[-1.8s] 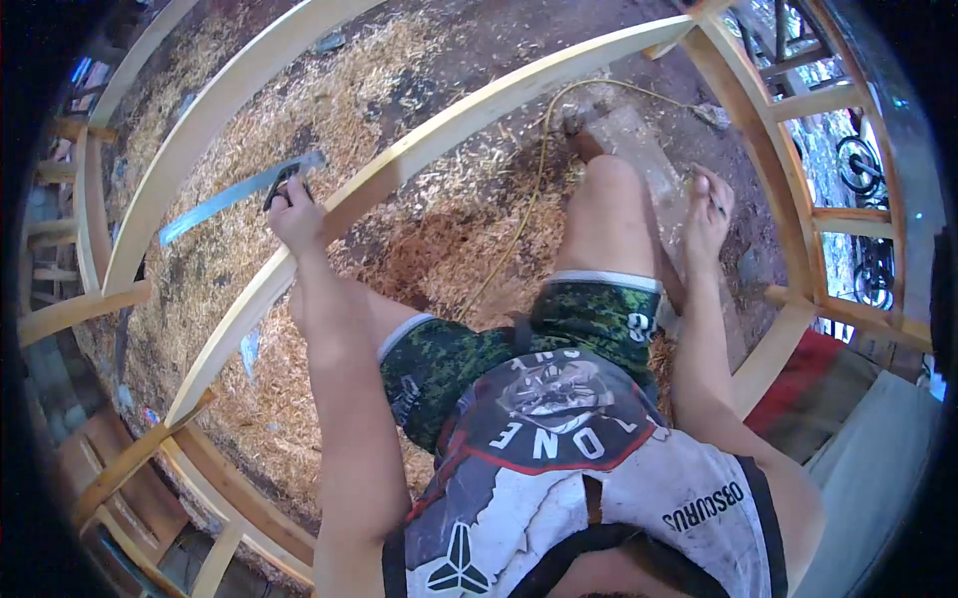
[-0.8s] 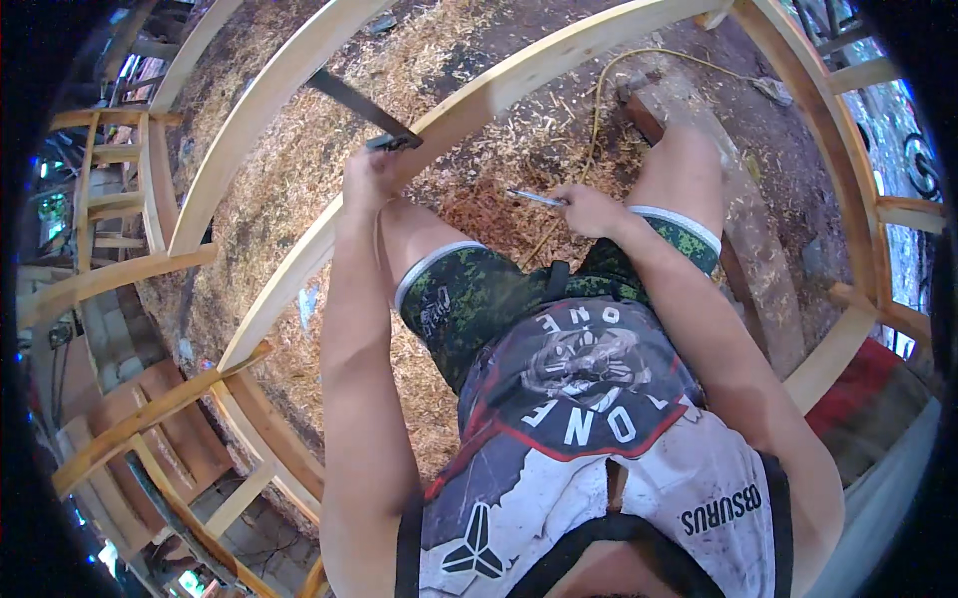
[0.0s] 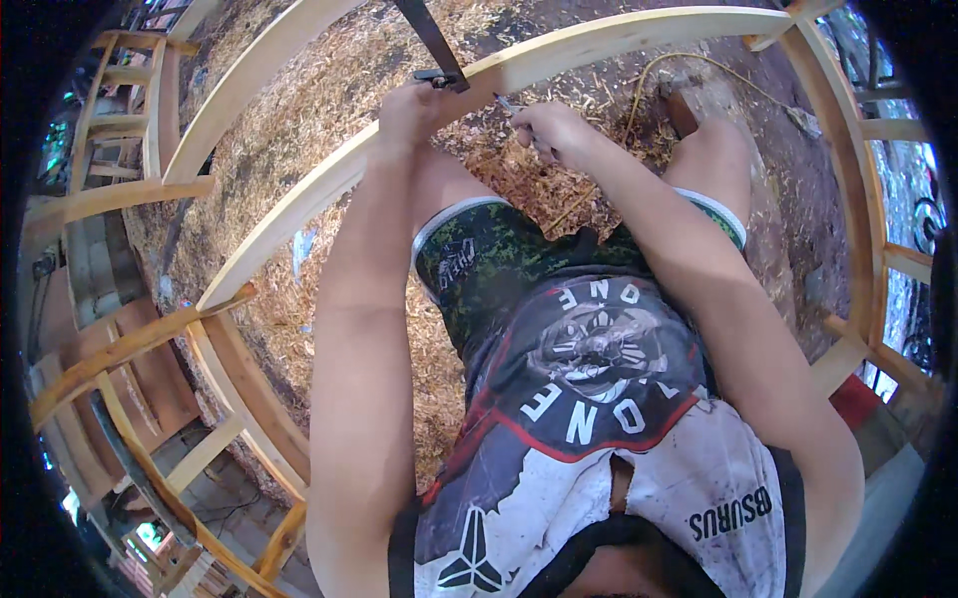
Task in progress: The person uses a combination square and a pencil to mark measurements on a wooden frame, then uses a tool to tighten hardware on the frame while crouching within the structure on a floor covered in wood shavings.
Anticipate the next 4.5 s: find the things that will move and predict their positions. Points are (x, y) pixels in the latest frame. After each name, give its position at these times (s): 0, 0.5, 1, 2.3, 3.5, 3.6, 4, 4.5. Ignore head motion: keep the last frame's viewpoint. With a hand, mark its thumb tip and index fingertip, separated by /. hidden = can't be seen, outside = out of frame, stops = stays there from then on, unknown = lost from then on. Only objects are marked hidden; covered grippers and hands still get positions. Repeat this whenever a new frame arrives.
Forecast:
metal combination square: (440, 54) (443, 53) (443, 52) (441, 53) (438, 51) (413, 55) (446, 50) (439, 48)
light blue marking pencil: (510, 108) (490, 100) (491, 97) (490, 99) (520, 129) (519, 128) (516, 120) (509, 109)
left hand: (439, 92)/(435, 95) (445, 93)/(435, 93) (442, 90)/(444, 89) (445, 88)/(434, 94) (453, 84)/(445, 77) (427, 93)/(420, 85) stops
right hand: (517, 115)/(525, 131) (498, 110)/(503, 120) (494, 103)/(499, 111) (506, 116)/(503, 118) (517, 131)/(516, 115) (499, 135)/(494, 124) (507, 116)/(503, 110) (506, 96)/(499, 88)

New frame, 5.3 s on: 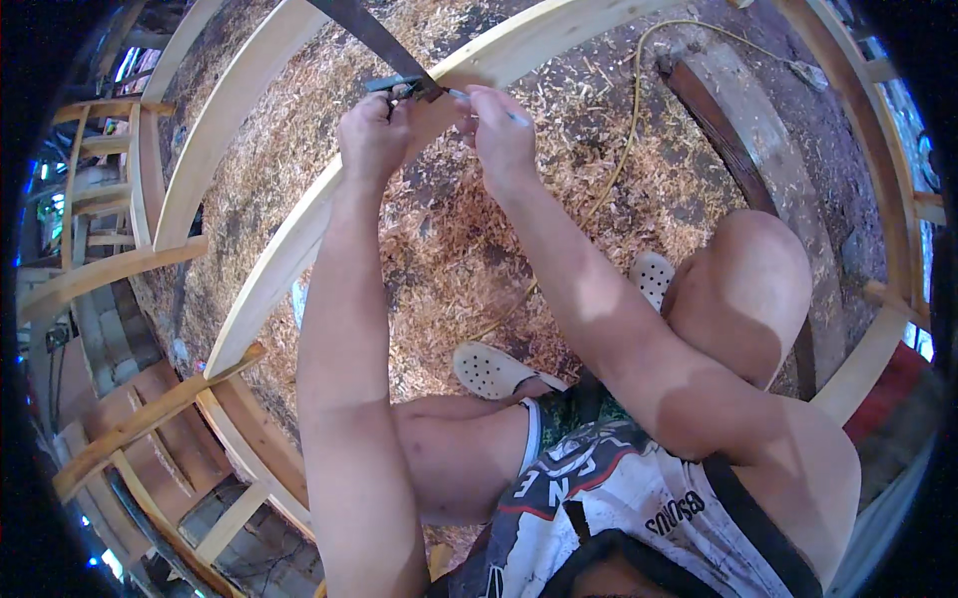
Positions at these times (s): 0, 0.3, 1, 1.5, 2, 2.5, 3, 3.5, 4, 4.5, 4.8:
metal combination square: (398, 58) (398, 58) (393, 60) (410, 54) (413, 59) (418, 57) (415, 58) (416, 58) (405, 66) (392, 62) (354, 90)
light blue marking pencil: (482, 103) (481, 103) (499, 116) (483, 111) (464, 116) (467, 113) (463, 113) (459, 115) (448, 125) (482, 154) (478, 156)
left hand: (406, 97)/(395, 99) (404, 99)/(396, 97) (405, 99)/(395, 98) (416, 92)/(402, 96) (415, 91)/(402, 91) (418, 89)/(405, 97) (413, 92)/(401, 98) (416, 89)/(403, 97) (405, 100)/(395, 99) (399, 101)/(386, 100) (372, 126)/(366, 115)
right hand: (478, 91)/(466, 90) (479, 87)/(464, 89) (491, 99)/(485, 97) (482, 133)/(477, 112) (474, 133)/(468, 117) (474, 125)/(470, 110) (470, 128)/(467, 114) (468, 128)/(462, 110) (450, 140)/(447, 125) (479, 150)/(473, 134) (510, 154)/(505, 139)

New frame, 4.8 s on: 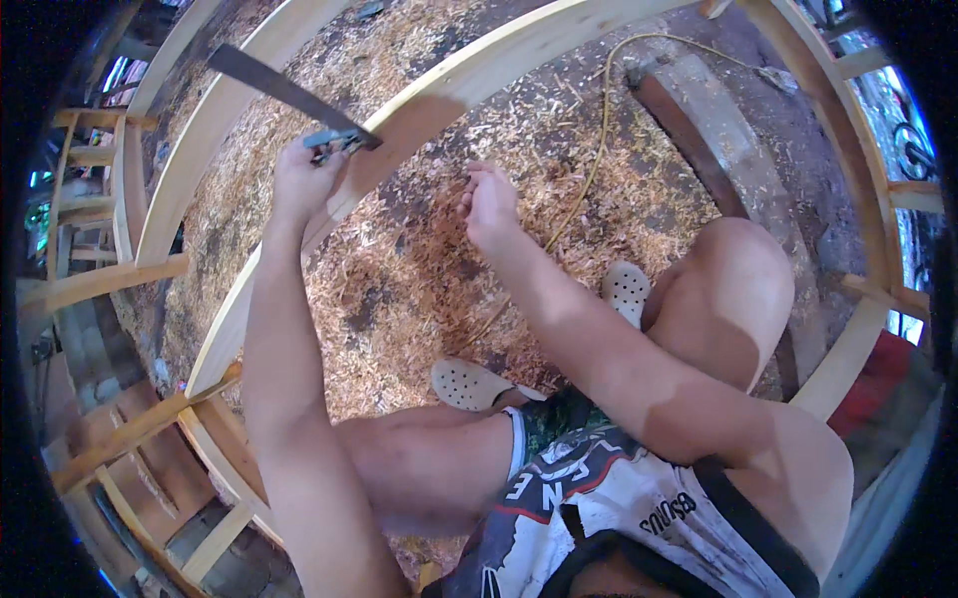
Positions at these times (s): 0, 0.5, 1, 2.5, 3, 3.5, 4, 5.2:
metal combination square: (325, 114) (439, 102) (467, 123) (271, 139) (181, 315) (144, 263) (189, 263) (200, 249)
light blue marking pencil: (443, 176) (434, 180) (467, 170) hidden (433, 93) (399, 118) (372, 146) (291, 368)
left hand: (342, 149)/(336, 138) (411, 176)/(405, 169) (450, 183)/(438, 185) (286, 172)/(284, 180) (195, 317)/(196, 312) (165, 261)/(170, 270) (219, 260)/(216, 276) (196, 243)/(203, 238)
right hand: (474, 174)/(469, 160) (433, 134)/(429, 127) (471, 118)/(460, 129) (548, 48)/(524, 36) (448, 66)/(423, 90) (413, 84)/(366, 100) (340, 131)/(333, 132) (300, 376)/(275, 357)

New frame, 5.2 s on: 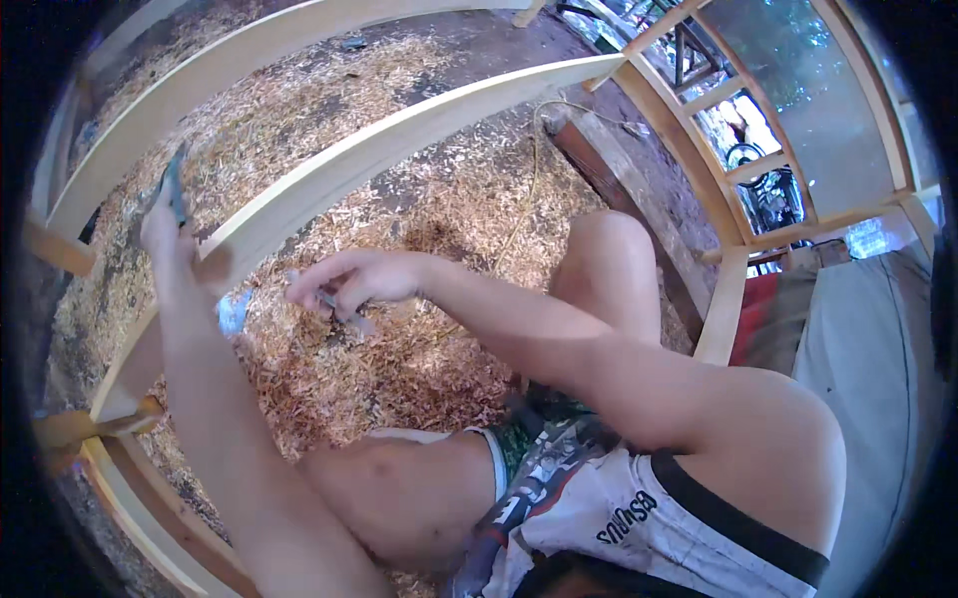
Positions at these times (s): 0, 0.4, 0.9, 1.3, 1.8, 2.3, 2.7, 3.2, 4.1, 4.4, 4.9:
metal combination square: (174, 182) (165, 159) (263, 122) (297, 113) (301, 135) (304, 133) (305, 135) (310, 135) (305, 134) (304, 129) (297, 128)
light blue marking pencil: (331, 302) (320, 274) (331, 272) (336, 264) (363, 235) (359, 195) (355, 192) (369, 189) (366, 192) (353, 181) (347, 181)
left hand: (177, 168)/(181, 171) (154, 149)/(163, 147) (281, 163)/(274, 171) (297, 159)/(289, 161) (304, 172)/(292, 177) (304, 171)/(290, 181) (303, 171)/(291, 181) (307, 168)/(295, 175) (304, 171)/(294, 178) (307, 169)/(298, 173) (305, 172)/(289, 181)
right hand: (349, 308)/(302, 294) (358, 274)/(324, 266) (347, 280)/(338, 282) (339, 266)/(341, 278) (353, 224)/(355, 236) (359, 191)/(355, 203) (361, 193)/(356, 205) (360, 176)/(354, 184) (359, 179)/(356, 194) (360, 174)/(354, 192) (355, 180)/(348, 188)

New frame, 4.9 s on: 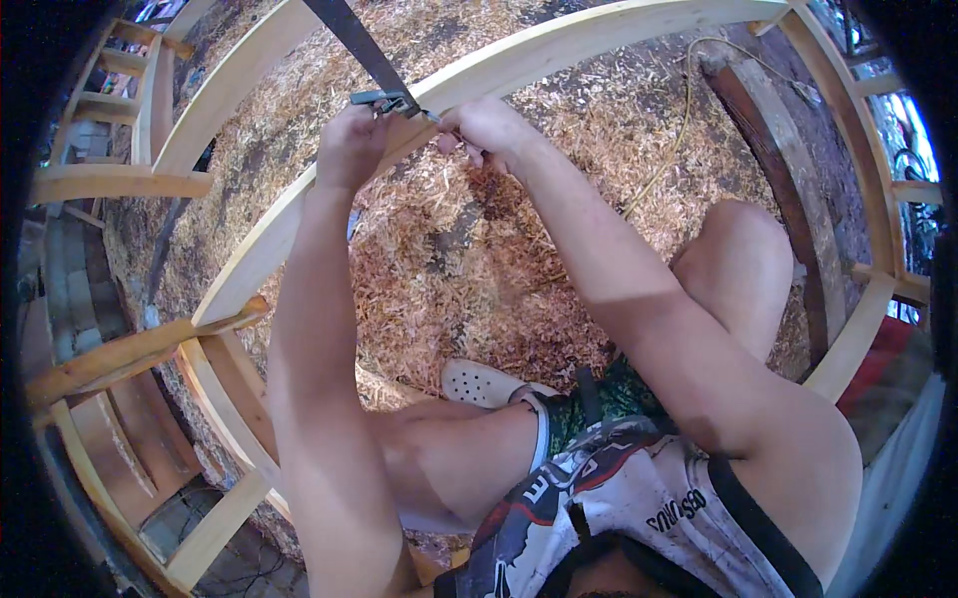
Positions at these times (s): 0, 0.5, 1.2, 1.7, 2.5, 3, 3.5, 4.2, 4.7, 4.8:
light blue marking pencil: (436, 120) (440, 118) (439, 123) (466, 136) (439, 133) stops
right hand: (444, 119)/(438, 126) (448, 120)/(444, 127) (446, 127)/(446, 139) (471, 137)/(467, 146) (450, 140)/(438, 141) (454, 140)/(434, 139) (457, 139)/(449, 135) (455, 141)/(439, 137) stops

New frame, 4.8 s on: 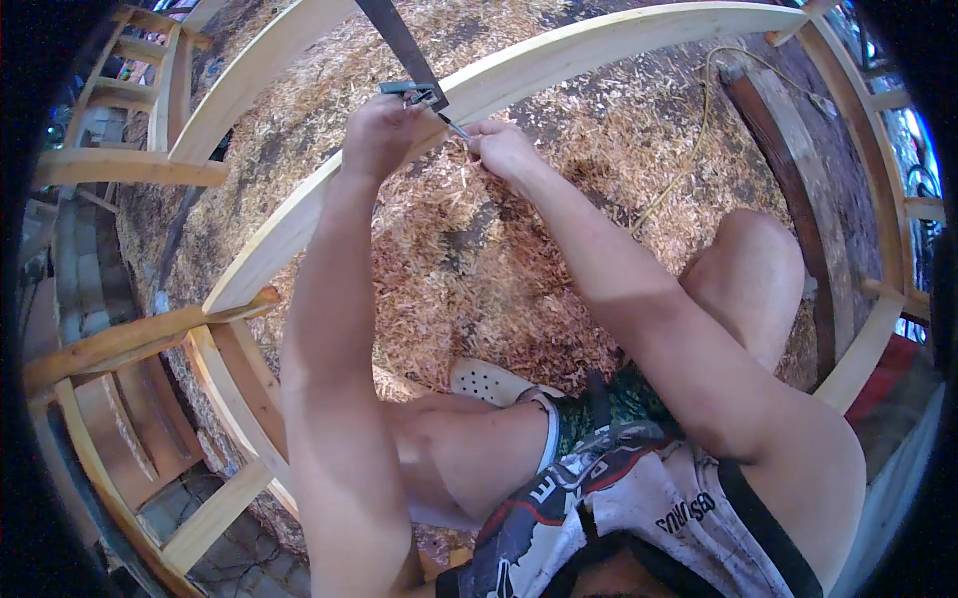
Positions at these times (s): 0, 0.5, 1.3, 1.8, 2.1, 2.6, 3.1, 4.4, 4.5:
metal combination square: (412, 60) (405, 62) (405, 63) (378, 44) (252, 64) (231, 266) (234, 171) (231, 157) (223, 155)
light blue marking pencil: (458, 132) (453, 132) (455, 132) (537, 115) (574, 57) (374, 115) (367, 150) (260, 158) (253, 171)
left hand: (419, 104)/(410, 110) (413, 106)/(402, 112) (412, 107)/(399, 115) (401, 82)/(394, 80) (275, 74)/(277, 86) (259, 272)/(269, 286) (254, 192)/(246, 213) (261, 191)/(272, 179) (258, 203)/(273, 192)
right hand: (470, 141)/(457, 135) (467, 145)/(457, 141) (470, 145)/(457, 139) (531, 126)/(525, 126) (559, 66)/(547, 61) (387, 127)/(375, 125) (379, 154)/(363, 147) (234, 169)/(263, 136) (229, 193)/(254, 159)

